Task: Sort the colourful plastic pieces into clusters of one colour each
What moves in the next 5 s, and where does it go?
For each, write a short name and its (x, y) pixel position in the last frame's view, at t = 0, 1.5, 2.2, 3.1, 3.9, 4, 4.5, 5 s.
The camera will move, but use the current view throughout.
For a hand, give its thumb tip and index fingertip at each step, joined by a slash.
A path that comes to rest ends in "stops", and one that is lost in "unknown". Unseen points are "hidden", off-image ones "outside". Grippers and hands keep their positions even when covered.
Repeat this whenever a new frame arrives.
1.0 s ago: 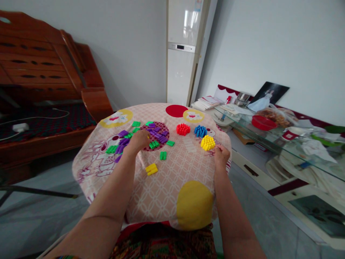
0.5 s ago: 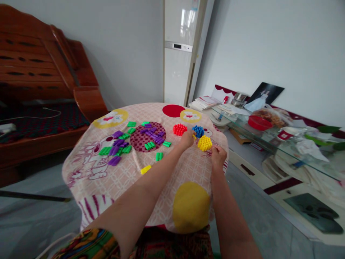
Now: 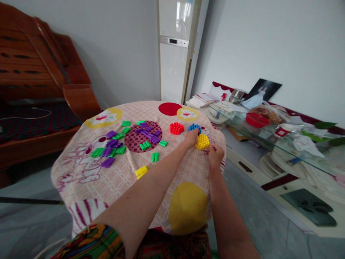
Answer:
yellow plastic piece: (141, 172) (161, 157) (193, 141) (194, 142) hidden hidden hidden hidden
left hand: (195, 137)/(199, 133) (158, 161)/(163, 159) (190, 139)/(191, 140) (194, 146)/(194, 136) (166, 140)/(171, 137) (163, 138)/(167, 135) (151, 127)/(153, 123) (152, 129)/(150, 128)
right hand: (211, 147)/(208, 145) (211, 147)/(209, 145) (211, 147)/(208, 145) (211, 147)/(208, 146) (180, 146)/(181, 151) (174, 142)/(175, 147) (172, 137)/(172, 139) (167, 140)/(167, 144)

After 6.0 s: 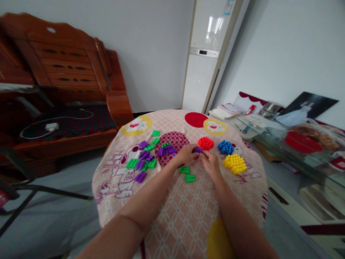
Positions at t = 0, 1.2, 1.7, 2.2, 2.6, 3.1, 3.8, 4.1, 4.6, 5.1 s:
purple plastic piece: (198, 150) (212, 157) stops
purple plastic piece: (143, 145) hidden (146, 143) (177, 136) (202, 151) (205, 156) (208, 158) stops
left hand: (196, 154)/(201, 152) (162, 137)/(164, 133) (147, 147)/(146, 144) (179, 139)/(178, 135) (201, 156)/(205, 150) (204, 160)/(209, 152) (181, 147)/(184, 146) (161, 149)/(163, 148) (163, 153)/(162, 152) (150, 149)/(151, 145)
right hand: (201, 155)/(198, 155) (211, 156)/(209, 156) (214, 151)/(213, 151) (220, 149)/(215, 151) (217, 150)/(214, 155) (218, 148)/(213, 153) (216, 149)/(212, 155) stops

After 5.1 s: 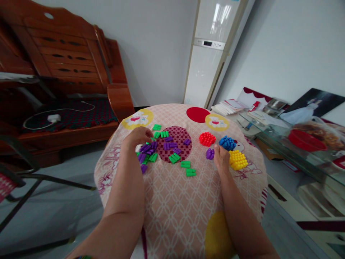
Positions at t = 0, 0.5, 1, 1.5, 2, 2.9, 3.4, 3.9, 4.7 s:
purple plastic piece: hidden hidden hidden (193, 145) (202, 151) (207, 150) stops
purple plastic piece: (187, 142) (187, 142) (187, 142) (187, 142) (187, 142) (187, 142) (187, 142) (189, 142) (201, 150)
left hand: (151, 143)/(152, 139) (157, 147)/(159, 138) (169, 146)/(170, 145) (191, 147)/(194, 145) (203, 157)/(205, 149) (206, 154)/(208, 148) (203, 154)/(207, 149) (188, 145)/(187, 142) (201, 155)/(204, 150)

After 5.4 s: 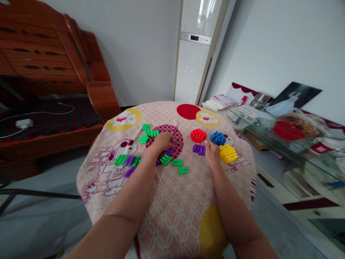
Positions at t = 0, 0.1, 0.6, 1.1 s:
purple plastic piece: (172, 140) (175, 138) (194, 148) (194, 150)
left hand: (172, 145)/(172, 143) (176, 143)/(176, 142) (195, 152)/(195, 151) (170, 138)/(171, 137)

